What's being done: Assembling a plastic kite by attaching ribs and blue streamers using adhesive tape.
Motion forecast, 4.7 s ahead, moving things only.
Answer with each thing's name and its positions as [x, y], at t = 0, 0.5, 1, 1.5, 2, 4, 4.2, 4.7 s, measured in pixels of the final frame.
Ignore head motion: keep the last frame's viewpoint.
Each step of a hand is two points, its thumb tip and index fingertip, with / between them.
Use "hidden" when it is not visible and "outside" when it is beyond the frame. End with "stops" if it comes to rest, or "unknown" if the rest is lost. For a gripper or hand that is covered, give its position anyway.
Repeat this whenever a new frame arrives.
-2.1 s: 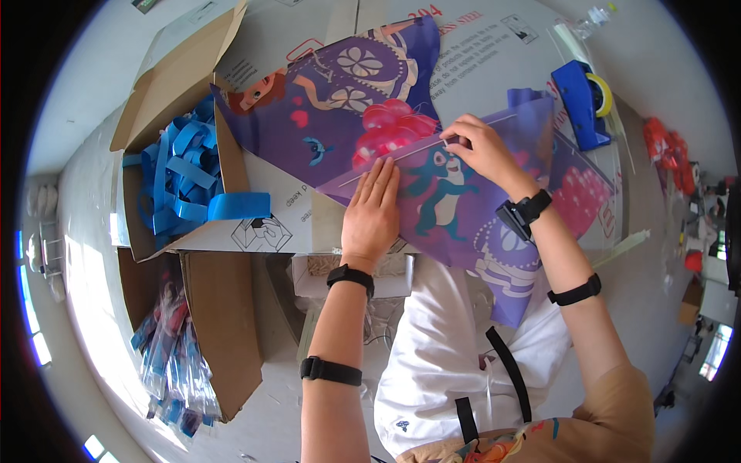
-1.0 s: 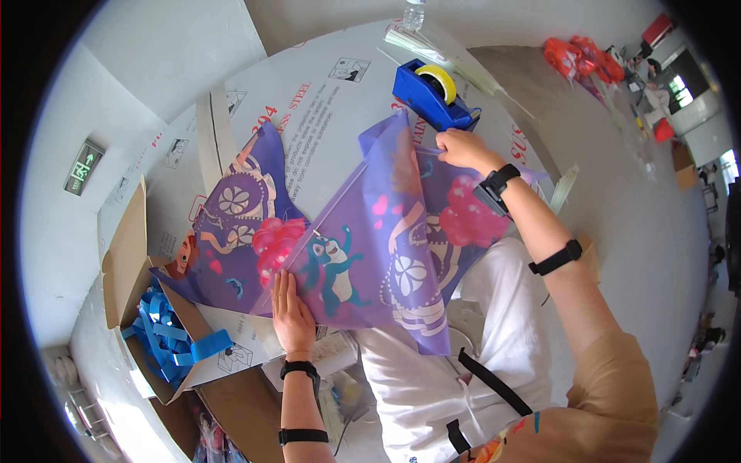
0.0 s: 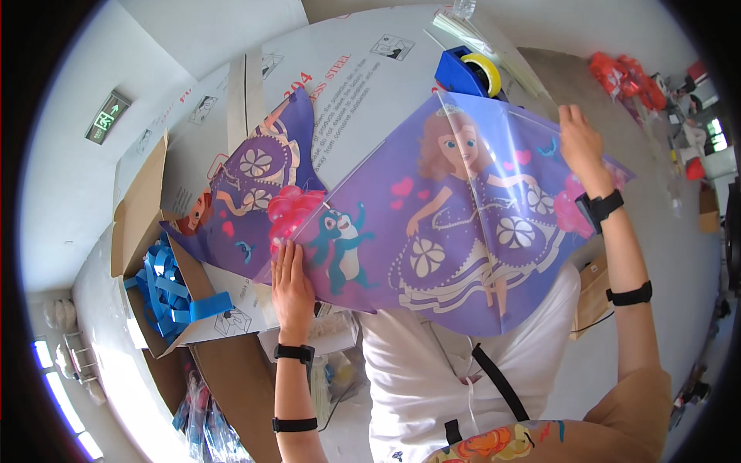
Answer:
purple princess kite sheet: [469, 214] [457, 225] [439, 232] [434, 239] [432, 237] [432, 234] [433, 234] [439, 230]
thin white kite rib: [322, 201] [318, 204] [314, 212] [308, 214] [295, 224] [295, 227] [295, 227] [298, 222]
right hand: [567, 130]/[564, 122] [395, 220]/[394, 181] [374, 180]/[363, 167] [333, 191]/[333, 190] [324, 197]/[323, 196] [314, 218]/[311, 215] [314, 218]/[311, 215] [322, 216]/[310, 206]

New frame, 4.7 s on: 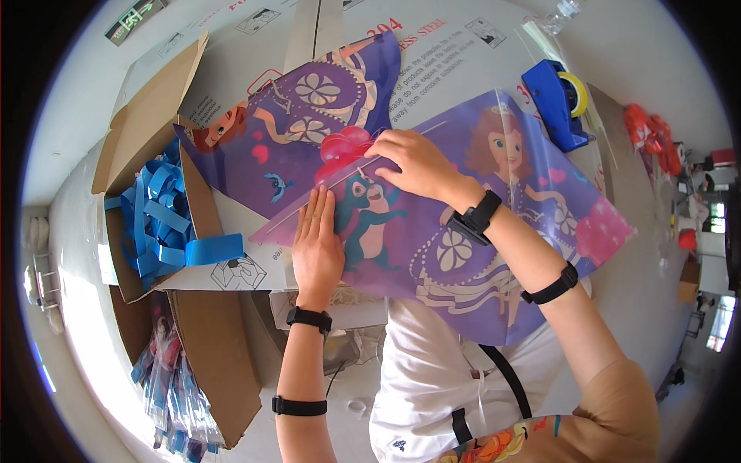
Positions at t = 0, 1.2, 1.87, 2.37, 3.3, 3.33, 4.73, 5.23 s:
purple princess kite sheet: [492, 220] [485, 222] [486, 219] [484, 217] [477, 217] [483, 220] stops
long clear tape strip: hidden hidden hidden hidden hidden hidden [618, 224] [597, 223]
left hand: [325, 231]/[330, 190] [321, 231]/[325, 191] [323, 231]/[325, 191] [325, 229]/[326, 190] [348, 255]/[351, 220] [369, 264]/[374, 228] [573, 155]/[568, 153] [573, 134]/[566, 138]
right hand: [380, 170]/[372, 155] [435, 165]/[430, 133] [435, 162]/[427, 132] [437, 160]/[429, 128] [566, 133]/[570, 121] [589, 126]/[592, 120] [633, 289]/[627, 291] [611, 290]/[607, 295]

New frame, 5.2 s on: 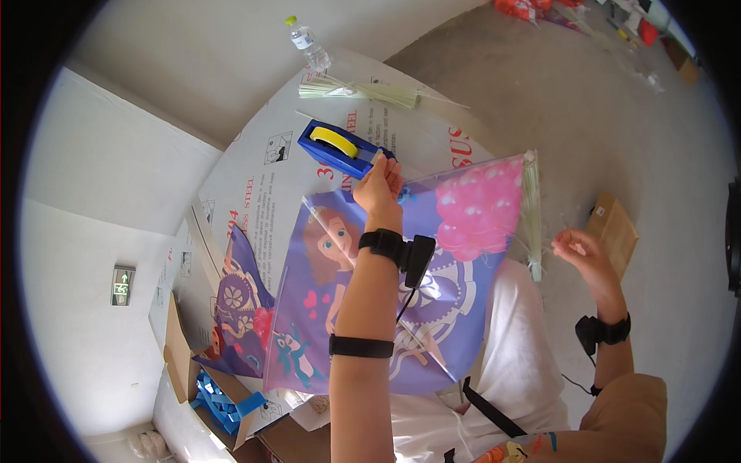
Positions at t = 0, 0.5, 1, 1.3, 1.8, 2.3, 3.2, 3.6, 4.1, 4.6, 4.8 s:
long clear tape strip: [475, 203] [468, 214] [324, 376] [278, 379] [269, 343] [275, 338] [278, 335] [277, 335] [278, 334] [279, 333] [287, 327]
left hand: [381, 154]/[386, 159] [386, 169]/[388, 177] [256, 392]/[253, 385] [261, 430]/[256, 419] [260, 399]/[264, 399] [266, 390]/[270, 390] [271, 387]/[273, 388] stops
right hand: [557, 247]/[558, 254] [560, 248]/[563, 253] [425, 342]/[426, 337] [309, 326]/[308, 322] [287, 269]/[291, 264] [285, 272]/[288, 271] [290, 267]/[288, 260] stops

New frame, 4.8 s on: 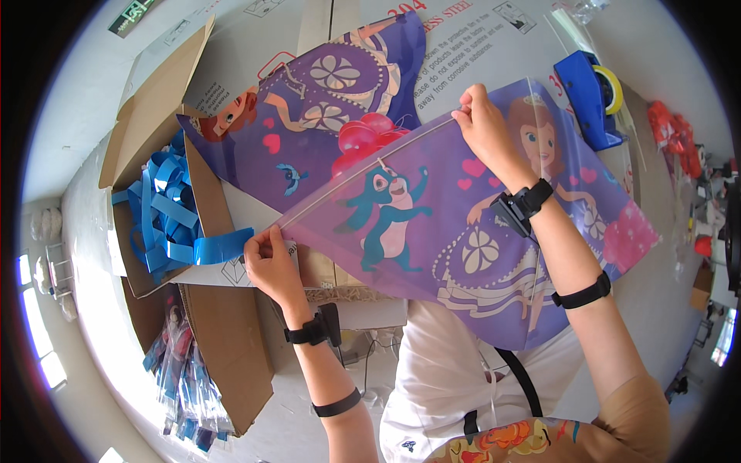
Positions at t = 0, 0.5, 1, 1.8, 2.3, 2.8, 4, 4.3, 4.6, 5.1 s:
right hand: [457, 109]/[467, 100] [456, 110]/[467, 99] [459, 109]/[473, 99] [329, 200]/[318, 186] [397, 145]/[392, 127] [394, 149]/[385, 136] [377, 152]/[372, 134] [300, 217]/[287, 205] [345, 176]/[339, 164] [384, 152]/[375, 141]

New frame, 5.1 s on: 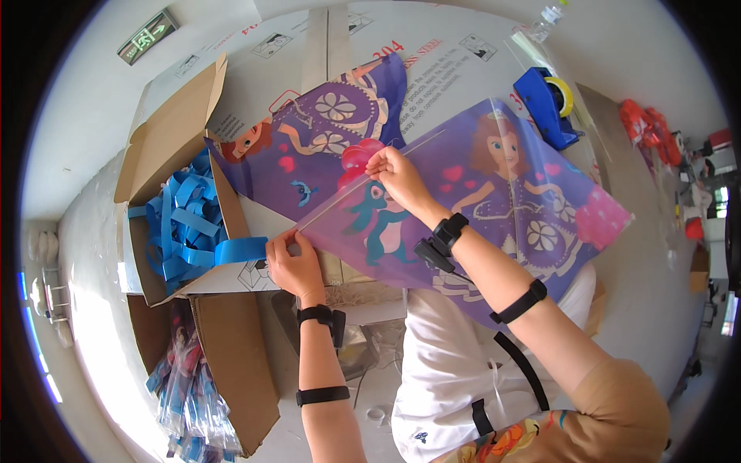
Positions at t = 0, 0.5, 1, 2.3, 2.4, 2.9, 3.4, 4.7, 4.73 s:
thin white kite rib: [368, 176] [368, 175] [378, 165] [377, 159] [375, 161] [375, 161] [372, 165] stops
short clear tape piece: hidden hidden hidden [570, 135] [568, 134] [566, 138] [573, 141] [435, 117] [435, 117]
left hand: [296, 234]/[295, 234] [294, 237]/[292, 237] [363, 205]/[358, 178] [382, 193]/[377, 171] [377, 195]/[373, 173] [378, 193]/[374, 171] [387, 193]/[381, 172] stops
right hand: [378, 171]/[370, 163] [436, 137]/[431, 128] [590, 138]/[592, 125] [574, 129]/[576, 143] [574, 132]/[572, 142] [569, 139]/[564, 142] [566, 145]/[566, 146] [441, 124]/[438, 115] [441, 124]/[438, 115]

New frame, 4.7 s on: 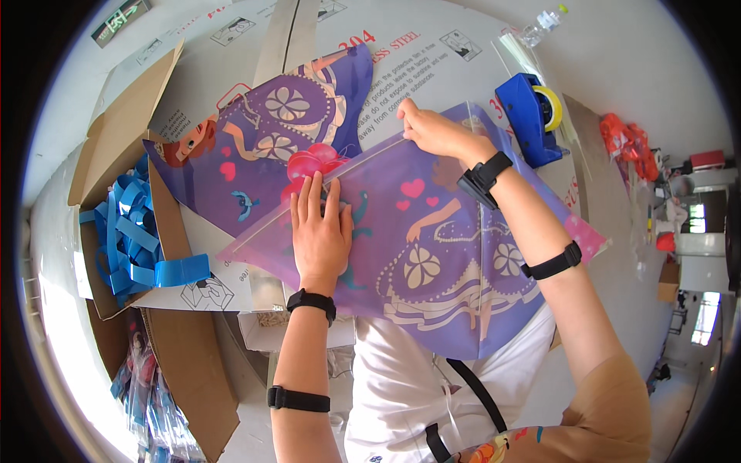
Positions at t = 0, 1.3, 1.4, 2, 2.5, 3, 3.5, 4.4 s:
short clear tape piece: [401, 120] [391, 142] [393, 141] hidden hidden hidden hidden hidden
short clear tape piece: hidden hidden hidden hidden [546, 136] [552, 147] [550, 159] [548, 162]
right hand: [406, 128]/[404, 118] [408, 122]/[408, 119] [406, 124]/[405, 122] [498, 129]/[506, 115] [552, 137]/[548, 144] [556, 144]/[556, 151] [560, 162]/[550, 162] [557, 160]/[549, 162]

